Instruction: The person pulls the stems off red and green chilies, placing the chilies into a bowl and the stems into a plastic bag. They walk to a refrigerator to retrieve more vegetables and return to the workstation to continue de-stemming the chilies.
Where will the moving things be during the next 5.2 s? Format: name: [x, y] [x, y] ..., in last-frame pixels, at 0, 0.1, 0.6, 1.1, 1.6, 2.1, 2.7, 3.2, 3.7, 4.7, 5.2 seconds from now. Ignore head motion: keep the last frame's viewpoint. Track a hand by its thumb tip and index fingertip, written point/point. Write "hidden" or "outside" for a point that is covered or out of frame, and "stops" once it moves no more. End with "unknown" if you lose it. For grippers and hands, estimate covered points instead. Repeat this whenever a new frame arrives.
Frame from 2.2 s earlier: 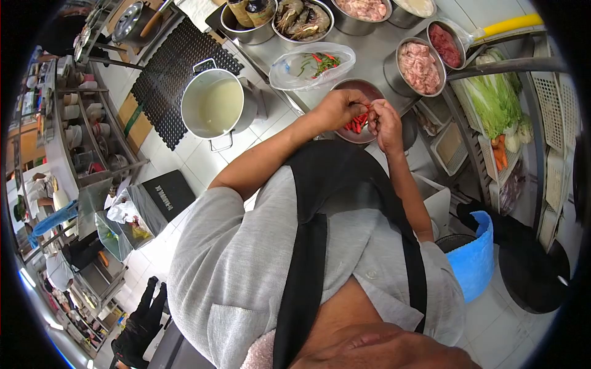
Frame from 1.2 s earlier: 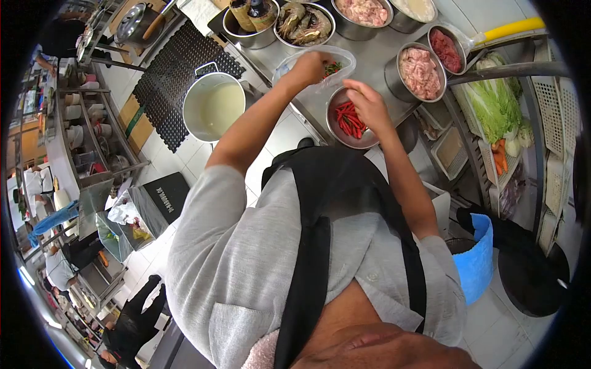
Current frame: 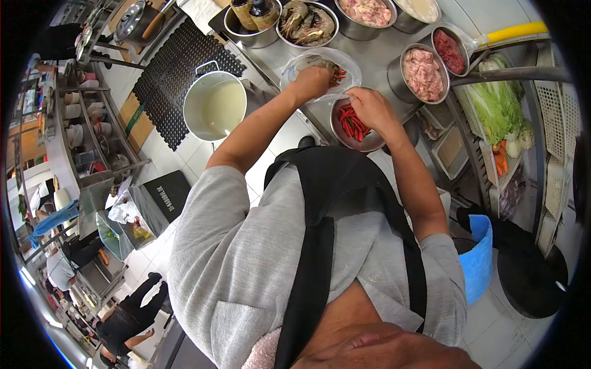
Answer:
left hand: [328, 79]/[329, 77] [325, 81]/[325, 79] [328, 77]/[325, 77] [361, 99]/[363, 100] [368, 111]/[371, 109] [367, 114]/[367, 114] [370, 124]/[373, 123] [335, 71]/[334, 67] [339, 71]/[338, 68] [335, 81]/[337, 79] [332, 80]/[331, 74]
right hand: [356, 97]/[350, 93] [356, 97]/[350, 93] [359, 90]/[356, 81] [374, 106]/[372, 107] [376, 111]/[374, 110] [377, 113]/[375, 116] [385, 116]/[384, 121] [398, 121]/[393, 120] [389, 131]/[385, 129] [384, 116]/[378, 118] [381, 119]/[375, 124]

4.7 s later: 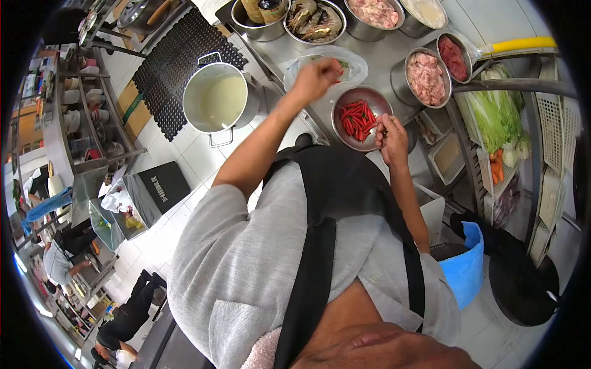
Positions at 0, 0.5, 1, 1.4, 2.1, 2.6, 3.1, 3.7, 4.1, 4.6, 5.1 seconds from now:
red chili: hidden hidden [342, 80] [367, 116] hidden hidden hidden hidden hidden hidden hidden
red chili: hidden hidden hidden hidden hidden [337, 60] [363, 109] [370, 111] hidden hidden hidden
left hand: [339, 79]/[342, 77] [336, 78]/[335, 72] [346, 84]/[348, 78] [364, 117]/[365, 113] [341, 73]/[341, 69] [335, 61]/[334, 63] [361, 110]/[359, 108] [369, 116]/[369, 110] [342, 69]/[344, 64] [340, 64]/[341, 61] [326, 78]/[330, 73]
right hand: [386, 116]/[380, 118] [382, 120]/[376, 123] [372, 110]/[363, 112] [377, 115]/[374, 118] [388, 132]/[385, 129] [378, 113]/[373, 116] [369, 107]/[365, 112] [375, 119]/[373, 118] [391, 125]/[387, 128] [382, 127]/[377, 125] [347, 100]/[345, 95]

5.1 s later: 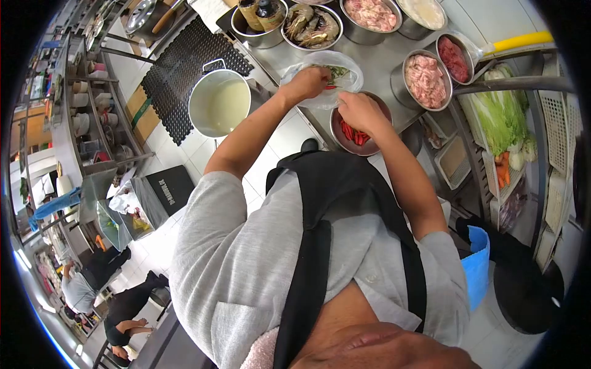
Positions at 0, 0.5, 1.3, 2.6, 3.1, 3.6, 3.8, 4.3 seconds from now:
red chili: hidden hidden [350, 98] [366, 114] hidden hidden hidden hidden
left hand: [325, 83]/[329, 78] [326, 76]/[328, 70] [348, 97]/[348, 100] [361, 127]/[366, 121] [357, 119]/[366, 111] [322, 77]/[331, 74] [312, 71]/[321, 65] [326, 69]/[330, 65]
right hand: [344, 105]/[343, 100] [348, 107]/[347, 105] [358, 104]/[354, 103] [370, 121]/[371, 123] [404, 122]/[402, 121] [355, 72]/[358, 68] [361, 86]/[359, 76] [370, 78]/[374, 81]

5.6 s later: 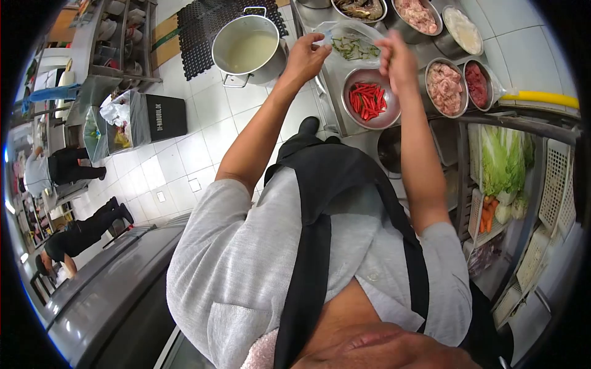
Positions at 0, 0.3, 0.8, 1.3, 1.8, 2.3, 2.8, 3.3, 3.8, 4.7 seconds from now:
clear plastic bag: [351, 44] [344, 42] [255, 23] [102, 103] [118, 118] stops
steel bowl of red chilies: [371, 99] [371, 99] [371, 99] [371, 99] [364, 97] [191, 73] [132, 165] [122, 214] [114, 204] [131, 184]
left hand: [328, 47]/[320, 37] [315, 40]/[302, 29] [177, 21]/[181, 21] [82, 129]/[83, 126] [174, 138]/[177, 137] [166, 164]/[167, 165] [133, 266]/[133, 264] [107, 229]/[108, 231] [109, 205]/[110, 208] [99, 322]/[104, 334]
right hand: [394, 37]/[377, 43] [354, 23]/[354, 23] [421, 96]/[426, 89] [386, 125]/[384, 122] [372, 119]/[372, 124] [202, 75]/[207, 75] [130, 150]/[131, 150] [111, 200]/[110, 197] [106, 189]/[106, 188] [119, 172]/[120, 170]

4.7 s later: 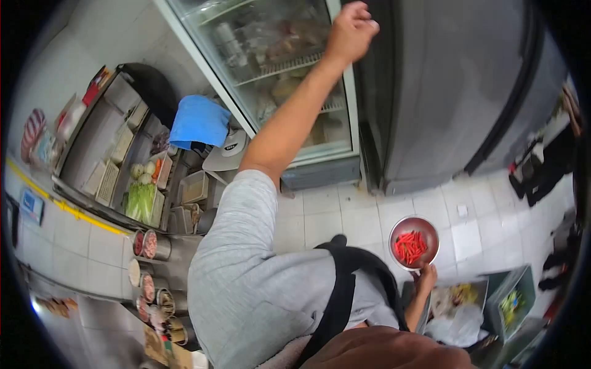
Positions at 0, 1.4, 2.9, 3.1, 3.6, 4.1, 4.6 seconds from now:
steel bowl of red chilies: [414, 243] [408, 185] [185, 277] [176, 271] stops
glass refrigerator door: [277, 69] [234, 114] [214, 126] [184, 123] [121, 141] stops
left hand: [378, 24]/[368, 10] [244, 9]/[238, 11] [185, 283]/[179, 282] [156, 281]/[165, 280] outside outside outside
right hand: [425, 263]/[424, 265] [430, 190]/[432, 190] [223, 228]/[206, 195] [222, 222]/[204, 193] [237, 65]/[230, 67] outside outside

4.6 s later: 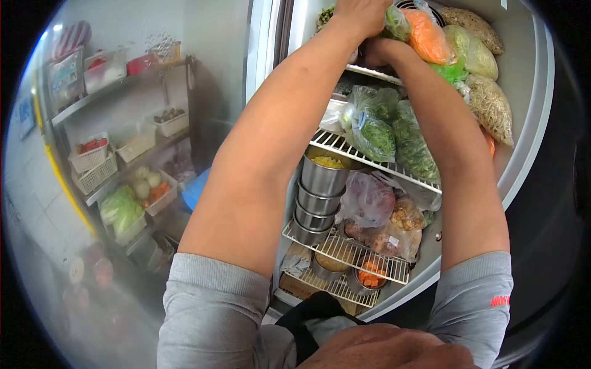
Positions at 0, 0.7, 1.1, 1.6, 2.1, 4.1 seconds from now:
bag of long green chilies: [395, 23] [390, 12] [395, 29] [398, 32] [395, 35] [388, 57]
left hand: [376, 6]/[381, 2] [365, 3]/outside [372, 15]/[374, 6] [382, 15]/[380, 8] [413, 22]/outside [382, 37]/[394, 16]
right hand: [372, 62]/[369, 58] [397, 31]/[389, 30] [434, 72]/[418, 47] [467, 52]/[460, 44] [462, 50]/[457, 40] [400, 34]/[406, 31]

